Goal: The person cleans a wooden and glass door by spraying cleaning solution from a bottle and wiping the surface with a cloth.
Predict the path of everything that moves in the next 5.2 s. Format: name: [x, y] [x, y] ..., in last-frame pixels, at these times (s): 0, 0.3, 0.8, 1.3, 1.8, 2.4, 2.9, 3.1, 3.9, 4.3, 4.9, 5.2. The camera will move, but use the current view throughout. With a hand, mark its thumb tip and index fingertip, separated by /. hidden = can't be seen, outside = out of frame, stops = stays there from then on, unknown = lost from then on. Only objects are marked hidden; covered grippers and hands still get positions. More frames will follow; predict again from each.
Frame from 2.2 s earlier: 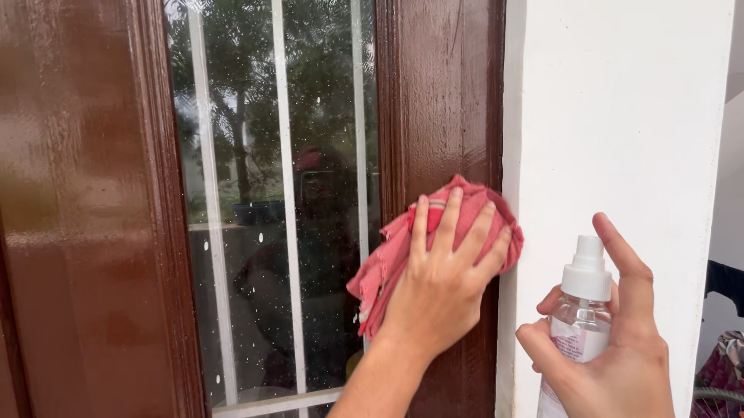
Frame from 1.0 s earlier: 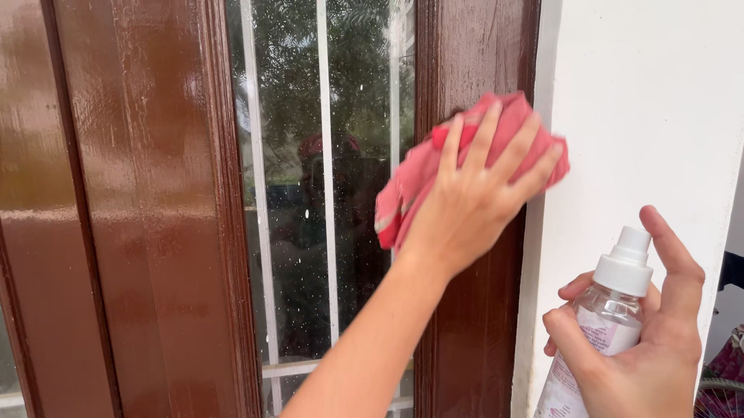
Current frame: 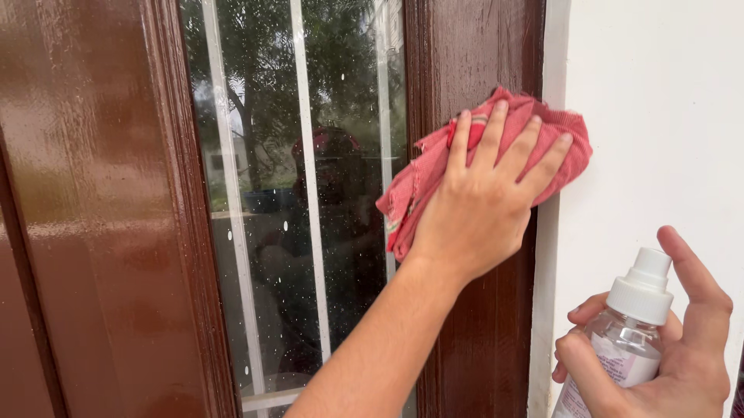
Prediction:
pink-red striped cloth: [484, 165] [485, 229] [483, 312] [447, 386] [246, 143] [131, 49] [140, 128] [134, 181] [106, 332] outside [22, 70] [15, 151]
clear spray bottle with white nozzle: [620, 352] [612, 360] [596, 368] [567, 371] [452, 372] [397, 368] [356, 381] [334, 392] outside [367, 394] [273, 359] [80, 342]
left hand: [519, 195]/[565, 132] [520, 260]/[562, 203] [527, 353]/[546, 309] outside/[513, 401] [287, 172]/[350, 142] [206, 87]/[222, 23] [210, 161]/[221, 102] [204, 212]/[213, 154] [161, 361]/[194, 321] [51, 23]/outside [105, 96]/[64, 1] [97, 171]/[63, 93]
right hand: [579, 335]/[675, 239] [567, 345]/[657, 253] [556, 351]/[635, 265] [521, 351]/[605, 265] [419, 350]/[516, 238] [364, 361]/[447, 256] [322, 361]/[408, 271] [296, 374]/[388, 279] outside/[375, 307] [363, 368]/[414, 296] [258, 338]/[317, 255] [73, 310]/[120, 147]

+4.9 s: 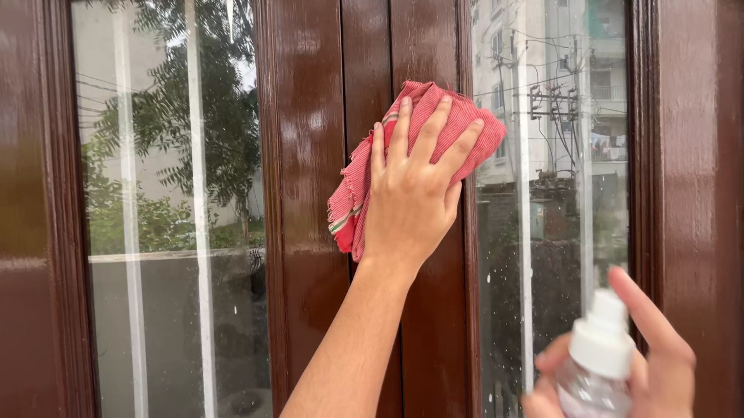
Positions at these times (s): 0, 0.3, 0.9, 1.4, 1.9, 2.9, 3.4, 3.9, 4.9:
pink-red striped cloth: [412, 160] [409, 215] [310, 186] [314, 237] [316, 296] [289, 208] [308, 169] [310, 251] [332, 177]
clear spray bottle with white nozzle: [593, 385] [557, 355] [467, 263] [453, 266] [445, 263] [437, 267] [444, 270] stops
left hand: [456, 176]/[479, 121] [452, 230]/[480, 180] [361, 185]/[377, 122] [361, 248]/[376, 197] [362, 317]/[378, 268] [328, 222]/[354, 165] [355, 182]/[362, 124] [356, 270]/[364, 214] [376, 174]/[371, 114]
right hand: [569, 367]/[619, 300] [514, 332]/[590, 224] [433, 242]/[478, 150] [422, 244]/[463, 161] [415, 241]/[452, 160] [408, 240]/[445, 159] [417, 244]/[454, 167] stops

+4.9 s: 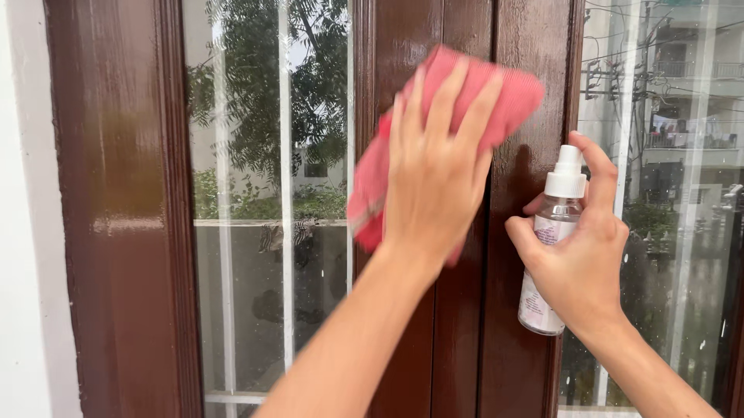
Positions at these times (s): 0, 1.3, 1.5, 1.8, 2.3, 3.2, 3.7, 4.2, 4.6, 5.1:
pink-red striped cloth: [439, 145] [432, 259] [433, 295] [435, 360] [408, 202] [385, 180] [367, 256] [305, 152] [302, 178] [287, 237]
clear spray bottle with white nozzle: [553, 242] [550, 245] [549, 242] [550, 244] [547, 243] [543, 242] [545, 242] [542, 244] [542, 244] [524, 246]
left hand: [485, 144]/[495, 78] [481, 286]/[490, 210] [478, 321]/[488, 254] [481, 375]/[494, 329] [454, 214]/[489, 166] [435, 195]/[454, 136] [407, 275]/[444, 238] [345, 171]/[362, 101] [339, 203]/[356, 135] [325, 281]/[350, 222]
right hand: [521, 217]/[576, 137] [521, 214]/[576, 139] [524, 213]/[574, 138] [524, 215]/[574, 140] [522, 210]/[574, 137] [523, 211]/[575, 141] [525, 212]/[578, 138] [523, 213]/[576, 140] [522, 217]/[573, 143] [501, 221]/[549, 145]

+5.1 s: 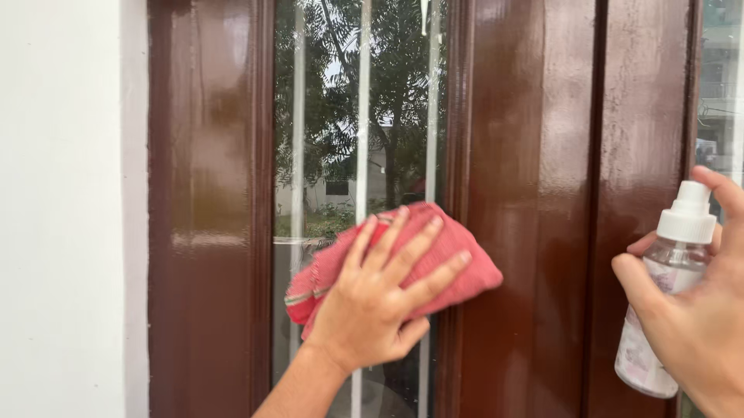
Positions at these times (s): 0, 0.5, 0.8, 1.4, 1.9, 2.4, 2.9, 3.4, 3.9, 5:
pink-red striped cloth: [389, 269] [367, 359] [346, 391] [321, 168] [331, 205] [335, 321] [259, 186] [175, 153] [162, 220] [207, 382]
clear spray bottle with white nozzle: [666, 290] [511, 303] [491, 294] [479, 297] [475, 297] [470, 297] [475, 300] [476, 296] [384, 279] [362, 288]
left hand: [425, 318]/[467, 258] outside/[436, 406] outside [360, 214]/[402, 176] [357, 256]/[393, 208] [344, 370]/[389, 352] [301, 207]/[316, 165] [224, 165]/[203, 96] [208, 231]/[193, 174] [242, 410]/[246, 374]
right hand: [629, 259]/[699, 178] [484, 265]/[534, 188] [466, 259]/[514, 185] [457, 259]/[506, 188] [455, 260]/[504, 189] [450, 260]/[497, 189] [455, 263]/[504, 194] [457, 260]/[505, 193] [361, 250]/[397, 176] [340, 259]/[372, 188]

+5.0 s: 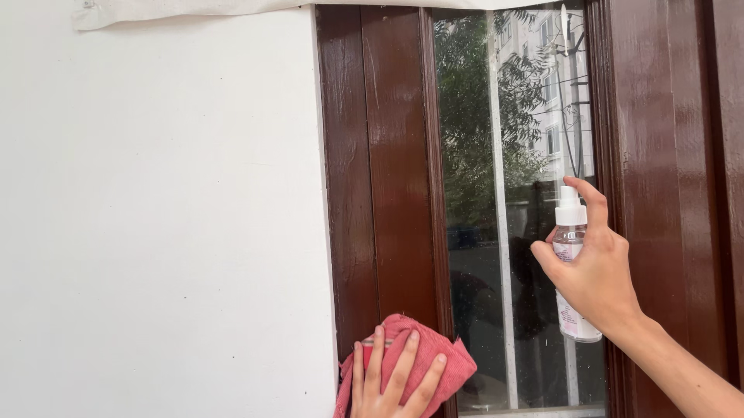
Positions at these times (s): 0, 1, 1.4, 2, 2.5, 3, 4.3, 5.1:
pink-red striped cloth: [401, 372] [387, 140] [395, 184] [402, 262] [406, 310] [407, 374] [373, 212] [383, 332]
left hand: [439, 392]/[442, 358] [425, 132]/[424, 73] [425, 177]/[431, 128] [432, 263]/[439, 215] [441, 320]/[451, 276] [456, 397]/[462, 363] [400, 215]/[401, 167] [412, 341]/[417, 298]

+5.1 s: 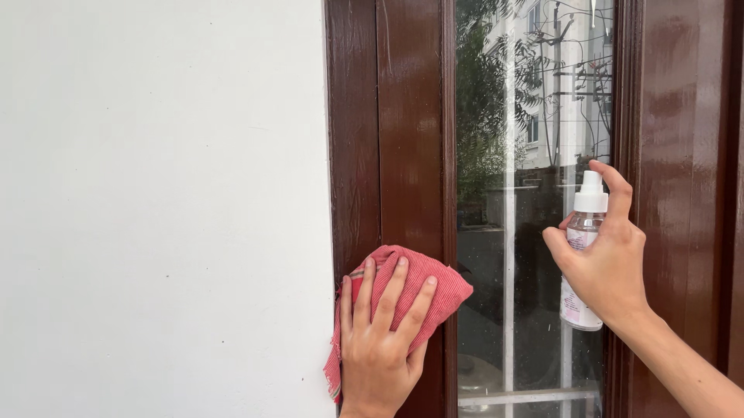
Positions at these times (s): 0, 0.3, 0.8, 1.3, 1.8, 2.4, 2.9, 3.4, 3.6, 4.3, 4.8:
pink-red striped cloth: [393, 316] [399, 354] [411, 200] [400, 133] [407, 176] [408, 262] [410, 123] [424, 163] [427, 186] [424, 252] [395, 152]
left hand: [423, 325]/[432, 280] [437, 367]/[447, 324] [452, 206]/[467, 160] [446, 137]/[458, 73] [453, 187]/[474, 135] [452, 273]/[481, 231] [453, 127]/[485, 77] [472, 164]/[493, 128] [473, 192]/[496, 151] [469, 273]/[506, 247] [439, 160]/[460, 99]

